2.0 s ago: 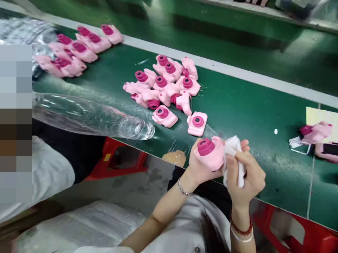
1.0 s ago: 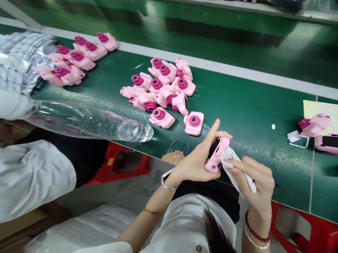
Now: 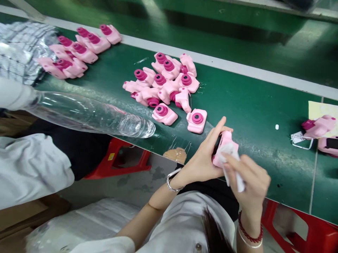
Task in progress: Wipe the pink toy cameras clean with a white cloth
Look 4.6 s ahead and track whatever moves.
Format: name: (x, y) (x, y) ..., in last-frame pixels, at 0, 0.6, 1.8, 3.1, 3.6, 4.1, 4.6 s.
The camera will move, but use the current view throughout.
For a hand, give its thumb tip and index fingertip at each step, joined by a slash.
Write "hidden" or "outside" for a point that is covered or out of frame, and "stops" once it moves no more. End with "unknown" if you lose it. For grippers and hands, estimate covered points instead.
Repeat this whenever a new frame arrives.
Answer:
white cloth: (231, 160) (240, 166) (264, 166) (259, 161) (252, 159) (259, 152) (250, 159)
pink toy camera: (224, 148) (215, 143) (240, 157) (225, 154) (229, 156) stops
left hand: (231, 166)/(228, 116) (220, 139)/(226, 126) (246, 189)/(237, 138) (232, 176)/(223, 139) (235, 177)/(229, 142) (237, 179)/(229, 144) (237, 180)/(232, 143)
right hand: (230, 165)/(222, 159) (234, 161)/(228, 152) (267, 159)/(256, 156) (266, 148)/(258, 153) (259, 149)/(251, 151) (258, 148)/(255, 148) (254, 146)/(248, 152)

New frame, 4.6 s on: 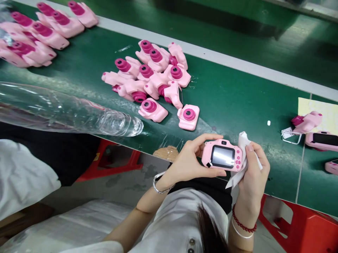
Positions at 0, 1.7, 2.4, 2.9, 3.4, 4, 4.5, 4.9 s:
white cloth: (243, 156) (288, 165) (237, 150) (227, 147) (229, 152) (231, 160) (211, 139) (220, 164)
pink toy camera: (222, 156) (299, 153) stops
pink toy camera: (189, 117) (187, 115) (214, 150) (206, 152) (190, 157) (186, 152) (186, 155) (184, 141)
left hand: (229, 178)/(225, 140) (199, 126)/(187, 107) (208, 138)/(216, 130) (200, 151)/(211, 137) (183, 174)/(204, 135) (167, 137)/(196, 131) (179, 147)/(199, 134) (153, 121)/(194, 121)
right hand: (247, 143)/(240, 149) (294, 137)/(283, 135) (246, 145)/(241, 146) (228, 157)/(219, 155) unknown

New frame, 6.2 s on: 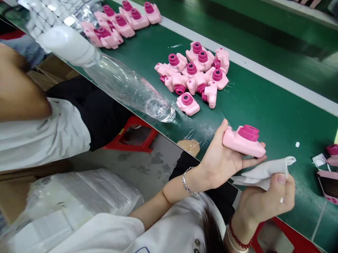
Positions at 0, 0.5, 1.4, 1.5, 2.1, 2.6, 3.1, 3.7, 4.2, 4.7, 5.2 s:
white cloth: (267, 174) (269, 174) (290, 167) (289, 172) (278, 179) (272, 181) (278, 183) (265, 175) (252, 161) (235, 171) (246, 166)
pink toy camera: (244, 141) (247, 143) (247, 142) (244, 140) (230, 144) (237, 158) (244, 179) (232, 145) (238, 153) (236, 151) (227, 143)
left hand: (225, 122)/(254, 133) (227, 125)/(255, 135) (229, 124)/(254, 134) (230, 123)/(254, 133) (226, 128)/(240, 132) (231, 150)/(248, 141) (253, 194)/(264, 146) (248, 164)/(243, 138) (248, 173)/(248, 140) (249, 173)/(242, 147) (232, 161)/(236, 136)
right hand: (275, 173)/(267, 174) (277, 173)/(269, 181) (291, 159)/(288, 163) (296, 166)/(290, 171) (280, 173)/(275, 175) (272, 177)/(266, 181) (282, 179)/(276, 184) (269, 169)/(265, 173) (259, 157)/(250, 159) (235, 172)/(231, 172) (241, 164)/(239, 161)

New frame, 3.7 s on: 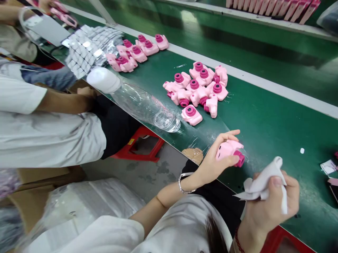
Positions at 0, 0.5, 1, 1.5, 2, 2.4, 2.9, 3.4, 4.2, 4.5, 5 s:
white cloth: (265, 181) (252, 167) (234, 178) (245, 172) (274, 175) (252, 162) (253, 161) (268, 168) (269, 159) (273, 182) (290, 199)
pink toy camera: (230, 153) (237, 160) (235, 158) (227, 151) (243, 160) (238, 162) (237, 161) (244, 166) (240, 161) (240, 160) (250, 166)
left hand: (246, 170)/(241, 145) (248, 180)/(246, 148) (248, 180)/(241, 154) (232, 168)/(235, 143) (249, 177)/(248, 147) (247, 176)/(252, 137) (246, 173)/(252, 140) (252, 186)/(259, 144) (246, 180)/(247, 140) (248, 182)/(247, 140) (258, 194)/(259, 143)
right hand: (268, 175)/(265, 180) (258, 163)/(250, 166) (234, 178)/(230, 179) (240, 171)/(238, 168) (272, 168)/(270, 167) (248, 161)/(244, 158) (249, 159)/(246, 157) (264, 159)/(259, 158) (271, 149)/(268, 153) (285, 158)/(279, 168) (322, 181)/(298, 174)

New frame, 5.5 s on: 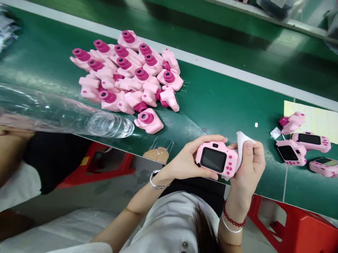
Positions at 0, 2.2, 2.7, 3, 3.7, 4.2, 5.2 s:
white cloth: (241, 149) hidden hidden hidden (189, 145) (211, 152) (187, 160)
pink toy camera: (149, 121) (149, 121) (149, 121) (149, 121) (170, 162) (171, 157) (178, 141)
bunch of pink toy cameras: (151, 77) (162, 79) (193, 100) (186, 105) stops
left hand: (223, 183)/(226, 139) (188, 53)/(189, 38) (217, 92)/(210, 73) (187, 103)/(182, 100) (183, 174)/(181, 144) (159, 140)/(194, 135) (163, 116)/(194, 125)

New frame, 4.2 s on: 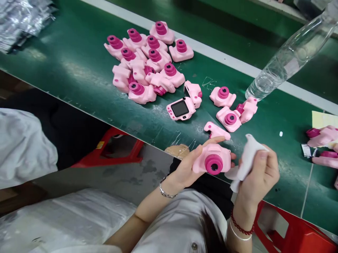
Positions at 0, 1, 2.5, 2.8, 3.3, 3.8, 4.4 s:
white cloth: (246, 159) (230, 166) (252, 171) (263, 149) (271, 164) (260, 152) (264, 154)
pink toy camera: (212, 160) (222, 146) (239, 138) (237, 137) (243, 141) (235, 142) (225, 151)
left hand: (202, 142)/(226, 139) (208, 118)/(230, 130) (219, 120)/(253, 134) (221, 121)/(250, 131) (221, 124)/(259, 134) (222, 129)/(248, 136) (222, 140)/(235, 144)
right hand: (256, 147)/(245, 147) (235, 168)/(226, 161) (260, 160)/(251, 166) (257, 144)/(257, 145) (283, 160)/(271, 158) (255, 145)/(257, 146) (274, 146)/(259, 151)

